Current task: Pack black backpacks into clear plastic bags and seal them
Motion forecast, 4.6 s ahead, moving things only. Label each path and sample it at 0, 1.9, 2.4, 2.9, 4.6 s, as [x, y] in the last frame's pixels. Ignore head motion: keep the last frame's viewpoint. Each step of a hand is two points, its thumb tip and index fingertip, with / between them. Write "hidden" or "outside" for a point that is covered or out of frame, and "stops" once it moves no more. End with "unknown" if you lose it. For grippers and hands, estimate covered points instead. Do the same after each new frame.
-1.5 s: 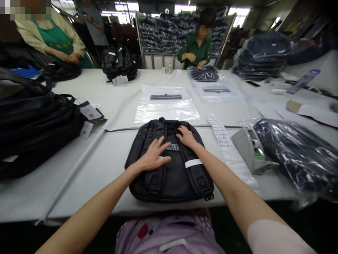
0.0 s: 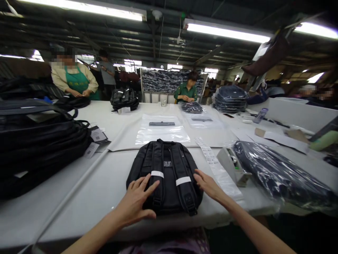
black backpack: [166, 175] hidden [164, 158] [166, 160] [165, 150]

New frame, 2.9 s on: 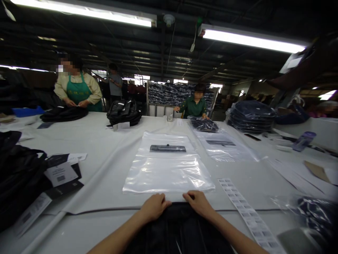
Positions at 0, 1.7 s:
black backpack: [177, 234] [173, 207]
left hand: [169, 201]/[165, 205] [139, 164]/[139, 161]
right hand: [185, 191]/[187, 199] [210, 172]/[213, 171]

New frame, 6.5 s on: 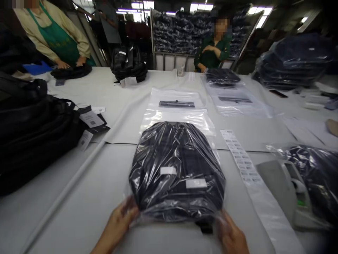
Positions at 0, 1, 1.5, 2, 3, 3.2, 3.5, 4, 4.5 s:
black backpack: [177, 171] [176, 178] [176, 178] [174, 181] [174, 189] [174, 182] [175, 189] stops
clear plastic bag: [177, 176] [178, 197] [174, 212] [172, 195] [174, 197] [177, 197] [177, 202] [175, 204] [176, 217]
left hand: [134, 204]/[131, 195] [110, 240]/[112, 223] outside [193, 243]/[196, 233] [178, 223]/[192, 220] [176, 215]/[189, 213] outside/[166, 243] outside outside
right hand: [222, 222]/[220, 212] outside/[247, 252] outside/[219, 237] [204, 225]/[202, 210] [197, 238]/[188, 235] outside outside outside outside

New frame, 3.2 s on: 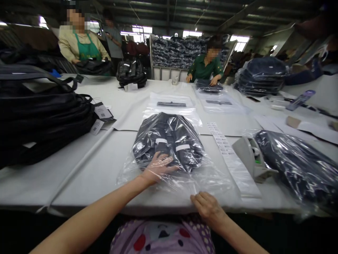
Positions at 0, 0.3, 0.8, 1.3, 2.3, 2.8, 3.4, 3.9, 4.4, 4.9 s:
clear plastic bag: [171, 155] [170, 157] [169, 160] [170, 162] [170, 162] [169, 158] stops
left hand: [169, 169]/[179, 167] [156, 197]/[163, 182] [121, 204]/[134, 197] [124, 202]/[110, 184] [124, 179]/[129, 169] [159, 175]/[170, 171] [157, 181]/[166, 182] [160, 181]/[167, 180] [156, 207]/[167, 179] [161, 193]/[166, 184]
right hand: [194, 199]/[187, 195] [195, 206]/[191, 194] [210, 215]/[200, 205] [220, 208]/[233, 195] [230, 192]/[227, 182] [191, 181]/[185, 177] [192, 179]/[185, 177] [192, 177]/[188, 178] [198, 188]/[195, 187] [198, 193]/[196, 186]

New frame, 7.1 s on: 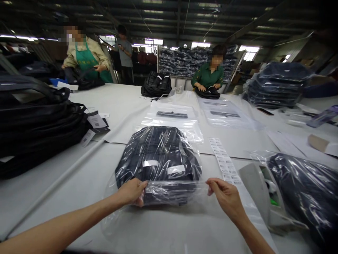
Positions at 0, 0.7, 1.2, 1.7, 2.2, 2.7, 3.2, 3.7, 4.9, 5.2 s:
left hand: [148, 181]/[142, 198] [149, 181]/[143, 196] [150, 182]/[143, 198] [147, 177]/[143, 199] [100, 248]/[107, 207] [106, 182]/[109, 191] [168, 201]/[156, 201] [172, 185]/[168, 182] [173, 199]/[183, 187] [174, 200]/[184, 183]
right hand: [207, 181]/[205, 187] [211, 181]/[208, 175] [151, 183]/[147, 176] [145, 185]/[147, 188] [145, 181]/[149, 187] [146, 180]/[148, 186] [148, 177]/[151, 181] [185, 155]/[181, 150] [190, 172]/[192, 180] [191, 172]/[195, 178]

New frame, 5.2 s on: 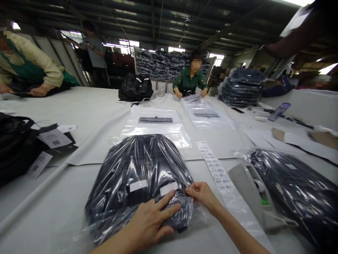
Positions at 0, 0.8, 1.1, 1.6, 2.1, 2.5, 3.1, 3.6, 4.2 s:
clear plastic bag: [140, 189] hidden hidden hidden [140, 190] [138, 190] [139, 189] [139, 189] [138, 197]
piece of clear tape: hidden hidden [274, 205] [296, 238] [228, 216] [174, 199] [167, 190] [164, 200] hidden
right hand: [186, 189]/[190, 195] [293, 206]/[287, 212] [276, 203]/[275, 209] [302, 237]/[297, 240] unknown

